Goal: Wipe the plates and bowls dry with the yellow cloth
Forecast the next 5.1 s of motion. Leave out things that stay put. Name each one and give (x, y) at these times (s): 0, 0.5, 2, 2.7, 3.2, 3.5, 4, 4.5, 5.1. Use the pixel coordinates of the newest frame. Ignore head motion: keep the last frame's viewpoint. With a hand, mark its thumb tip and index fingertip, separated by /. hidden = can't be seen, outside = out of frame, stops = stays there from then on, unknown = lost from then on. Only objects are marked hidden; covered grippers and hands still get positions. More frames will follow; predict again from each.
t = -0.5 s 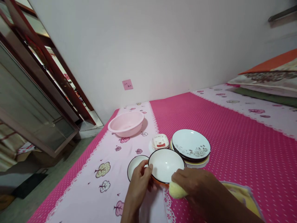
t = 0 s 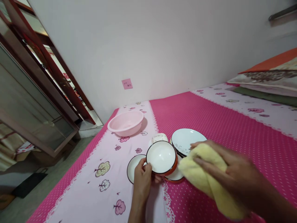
orange bowl with white interior: (161, 158) (169, 161) (169, 164) stops
yellow cloth: (209, 177) (217, 167) (208, 170) (220, 217) (226, 222) (253, 222) (218, 217) (219, 215) (214, 217)
left hand: (153, 161)/(153, 160) (159, 161)/(159, 160) (160, 166)/(153, 158) (123, 168)/(123, 166) unknown
right hand: (194, 157)/(192, 149) (204, 144)/(206, 144) (195, 150)/(195, 147) (202, 191)/(199, 181) outside/(226, 207) outside/(250, 208) outside/(216, 218) outside outside/(202, 222)

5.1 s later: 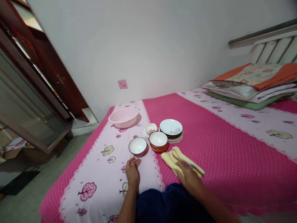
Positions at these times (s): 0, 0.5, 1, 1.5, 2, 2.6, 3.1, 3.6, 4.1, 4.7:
yellow cloth: (180, 162) (178, 164) (181, 164) (179, 164) (177, 166) (178, 167) (178, 167) (179, 165) (190, 157) (187, 156)
right hand: (178, 169)/(174, 166) (184, 161)/(182, 152) (170, 182)/(165, 171) (180, 161)/(178, 154) (162, 173)/(155, 168) (177, 167)/(173, 161) (186, 175)/(174, 165) (183, 178)/(173, 168) (196, 161)/(190, 156) (194, 150)/(195, 139)

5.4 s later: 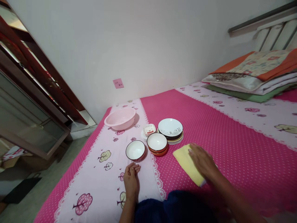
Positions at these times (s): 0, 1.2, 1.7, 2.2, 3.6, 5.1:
yellow cloth: (189, 162) (198, 164) (198, 163) (200, 164) (199, 164) (175, 195)
red floral bowl with white interior: (135, 151) (136, 152) (136, 164) (146, 174) (147, 179) (170, 189)
left hand: (133, 166)/(134, 164) (134, 157)/(133, 157) (138, 174)/(138, 165) (140, 177)/(148, 176) (141, 178)/(151, 176) (161, 186)/(166, 178)
right hand: (190, 151)/(189, 146) (199, 156)/(197, 156) (202, 156)/(200, 155) (202, 158)/(200, 157) (202, 159)/(201, 156) (171, 200)/(160, 196)

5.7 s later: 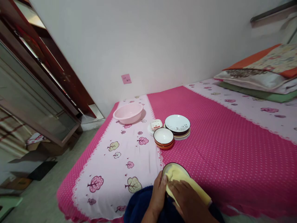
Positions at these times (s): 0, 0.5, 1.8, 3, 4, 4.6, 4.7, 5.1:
yellow cloth: (185, 183) (192, 190) (188, 200) (188, 202) (189, 203) (190, 206) (188, 206) (200, 202)
red floral bowl with white interior: (174, 178) (176, 178) (170, 186) (172, 186) (172, 189) (172, 188) (173, 188) (179, 191)
left hand: (166, 174)/(170, 166) (171, 184)/(169, 169) (158, 179)/(170, 173) (161, 177)/(175, 179) (163, 180)/(177, 180) (163, 182)/(174, 178) (162, 180)/(177, 180) (175, 196)/(165, 169)
right hand: (180, 201)/(163, 185) (179, 186)/(175, 176) (181, 212)/(172, 186) (180, 211)/(170, 195) (181, 216)/(168, 193) (182, 217)/(169, 194) (183, 217)/(170, 199) (187, 212)/(175, 191)

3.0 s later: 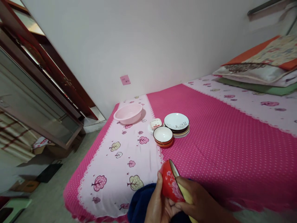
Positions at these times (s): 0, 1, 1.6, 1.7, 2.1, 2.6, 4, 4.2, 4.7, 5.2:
yellow cloth: (187, 196) (187, 197) (188, 200) (187, 200) (197, 195) (191, 200) hidden hidden (190, 197) (190, 198)
red floral bowl with white interior: (172, 181) (172, 185) (171, 183) (172, 183) (177, 186) (175, 187) (175, 190) stops
left hand: (161, 173)/(175, 175) (162, 176)/(176, 176) (162, 177)/(174, 174) (162, 176)/(176, 176) (173, 190)/(165, 166) (162, 175)/(179, 177) (184, 212)/(155, 173) (172, 196)/(160, 173) (161, 181)/(178, 180) (159, 181)/(177, 180)
right hand: (179, 204)/(169, 190) (180, 209)/(167, 188) (181, 210)/(168, 189) (182, 210)/(170, 193) (184, 204)/(173, 186) (183, 213)/(169, 185) unknown

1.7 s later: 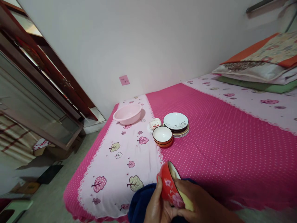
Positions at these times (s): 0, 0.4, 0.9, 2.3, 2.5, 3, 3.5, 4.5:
yellow cloth: (187, 201) (196, 196) (191, 201) hidden hidden (190, 198) (190, 199) (194, 199)
red floral bowl with white interior: (171, 184) (176, 187) (174, 188) (174, 191) (175, 191) (175, 193) (174, 192) (175, 195)
left hand: (161, 177)/(176, 177) (173, 191)/(164, 167) (161, 176)/(179, 178) (184, 213)/(155, 174) (172, 197)/(159, 173) (161, 182)/(177, 181) (159, 182)/(177, 181) (159, 181)/(177, 180)
right hand: (181, 211)/(169, 194) (184, 205)/(173, 187) (183, 214)/(168, 186) unknown

